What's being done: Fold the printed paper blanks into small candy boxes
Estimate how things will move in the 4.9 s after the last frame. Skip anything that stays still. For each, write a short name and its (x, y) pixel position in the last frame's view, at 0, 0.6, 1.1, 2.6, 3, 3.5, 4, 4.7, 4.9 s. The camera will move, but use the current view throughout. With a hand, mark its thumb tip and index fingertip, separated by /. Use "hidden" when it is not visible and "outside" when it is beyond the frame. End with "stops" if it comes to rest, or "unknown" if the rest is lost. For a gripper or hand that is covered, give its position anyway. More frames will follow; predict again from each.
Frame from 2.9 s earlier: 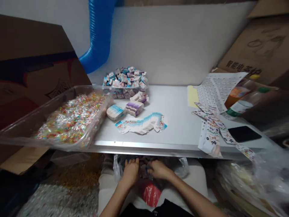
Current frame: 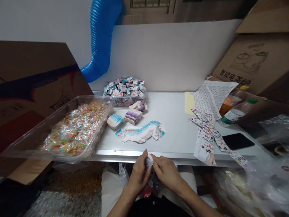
printed paper box blank: hidden hidden (159, 132) (151, 153) (149, 156) (149, 156) hidden hidden hidden
printed paper box blank: hidden hidden hidden hidden hidden hidden (157, 131) (153, 150) (152, 150)
left hand: (149, 167)/(147, 152) (149, 170)/(146, 154) (152, 169)/(151, 162) (151, 159)/(151, 149) (150, 163)/(147, 149) (150, 163)/(145, 147) (152, 169)/(148, 154) (148, 156)/(153, 146) (149, 156)/(151, 145)
right hand: (154, 162)/(149, 155) (156, 171)/(147, 157) (157, 137)/(157, 131) (151, 152)/(147, 148) (152, 155)/(147, 150) (154, 160)/(148, 151) (156, 136)/(158, 128) (155, 151)/(155, 152) (153, 147)/(154, 150)

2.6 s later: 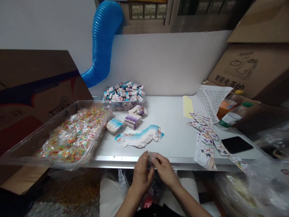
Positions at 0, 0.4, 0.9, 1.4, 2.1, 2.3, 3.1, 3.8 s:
printed paper box blank: hidden hidden hidden (157, 135) (153, 154) (152, 155) (147, 159) (145, 160)
left hand: (151, 165)/(150, 153) (150, 168)/(147, 153) (150, 168)/(145, 152) (152, 174)/(148, 159) (148, 161)/(153, 150) (149, 161)/(151, 150) (148, 163)/(145, 150) (147, 165)/(143, 150)
right hand: (151, 157)/(146, 153) (152, 160)/(147, 155) (154, 165)/(148, 155) (156, 140)/(157, 132) (154, 156)/(155, 157) (153, 152)/(153, 155) (150, 157)/(146, 152) (151, 166)/(143, 155)

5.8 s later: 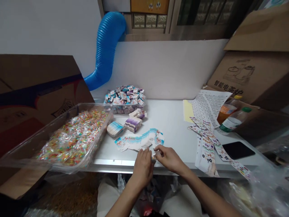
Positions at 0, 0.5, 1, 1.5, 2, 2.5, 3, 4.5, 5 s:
printed paper box blank: (153, 154) (153, 157) (152, 159) (148, 163) (146, 163) hidden hidden hidden hidden
printed paper box blank: hidden hidden (158, 143) (158, 143) (158, 143) (157, 143) (156, 146) (150, 157) (149, 162)
left hand: (151, 163)/(153, 151) (149, 166)/(153, 155) (151, 168)/(151, 158) (149, 170)/(147, 155) (148, 173)/(147, 153) (150, 175)/(146, 163) (152, 169)/(153, 165) (150, 164)/(148, 156) (150, 168)/(148, 155)
right hand: (157, 154)/(154, 153) (155, 157)/(155, 160) (151, 159)/(147, 157) (151, 165)/(145, 158) (154, 173)/(145, 161) (156, 149)/(155, 143) (156, 150)/(156, 146) (153, 160)/(149, 159) (153, 159)/(147, 154)

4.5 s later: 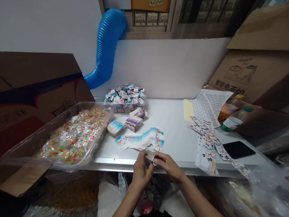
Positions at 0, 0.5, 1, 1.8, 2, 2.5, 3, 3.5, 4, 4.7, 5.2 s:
printed paper box blank: (150, 156) (150, 161) (149, 164) hidden hidden hidden hidden hidden hidden hidden hidden
printed paper box blank: (158, 144) (158, 144) (158, 144) (154, 155) (155, 159) (152, 160) (152, 159) (148, 161) (149, 167) hidden hidden
left hand: (150, 162)/(149, 155) (150, 167)/(149, 154) (150, 170)/(148, 153) (151, 164)/(149, 148) (149, 165)/(153, 150) (149, 165)/(152, 154) (150, 165)/(151, 154) (149, 167)/(145, 152) (150, 170)/(150, 159) (149, 163)/(151, 147) (147, 162)/(153, 153)
right hand: (153, 159)/(150, 158) (153, 158)/(148, 153) (154, 172)/(147, 158) (159, 150)/(156, 153) (156, 156)/(156, 160) (154, 156)/(156, 160) (152, 159)/(148, 157) (153, 165)/(147, 155) (156, 156)/(152, 153) (156, 152)/(155, 159) (154, 158)/(152, 158)

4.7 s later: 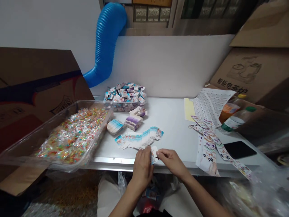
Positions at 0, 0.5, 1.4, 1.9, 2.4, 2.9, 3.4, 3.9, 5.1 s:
printed paper box blank: (154, 155) (154, 156) (152, 157) (150, 156) (148, 159) (148, 162) (152, 170) hidden hidden
printed paper box blank: hidden hidden hidden hidden hidden hidden hidden (159, 137) (155, 154)
left hand: (149, 163)/(152, 147) (147, 162)/(153, 153) (151, 163)/(152, 151) (150, 162)/(149, 153) (150, 164)/(147, 151) (149, 167)/(147, 152) (150, 176)/(150, 162) (153, 180)/(152, 166) (152, 161)/(154, 150)
right hand: (157, 152)/(156, 159) (154, 158)/(153, 158) (155, 155)/(155, 159) (155, 156)/(151, 156) (152, 157)/(148, 152) (155, 167)/(148, 154) (156, 145)/(156, 136) (159, 143)/(159, 141) (157, 154)/(155, 153)

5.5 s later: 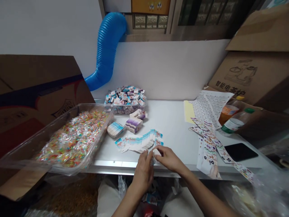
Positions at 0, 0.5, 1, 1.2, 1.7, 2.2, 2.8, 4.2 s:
printed paper box blank: (154, 155) (153, 159) (150, 162) (149, 163) (152, 169) hidden hidden hidden
printed paper box blank: (158, 143) (158, 143) (158, 143) (158, 143) (158, 143) (157, 148) (154, 159) (150, 163)
left hand: (149, 167)/(153, 153) (151, 165)/(151, 155) (150, 168)/(148, 155) (149, 170)/(147, 155) (150, 176)/(150, 162) (151, 173)/(147, 159) (149, 165)/(153, 156) (149, 169)/(147, 156)
right hand: (155, 154)/(152, 154) (153, 159)/(149, 154) (153, 161)/(148, 155) (154, 168)/(148, 156) (156, 164)/(152, 160) (160, 150)/(157, 147) (157, 159)/(155, 161) (154, 163)/(149, 154)

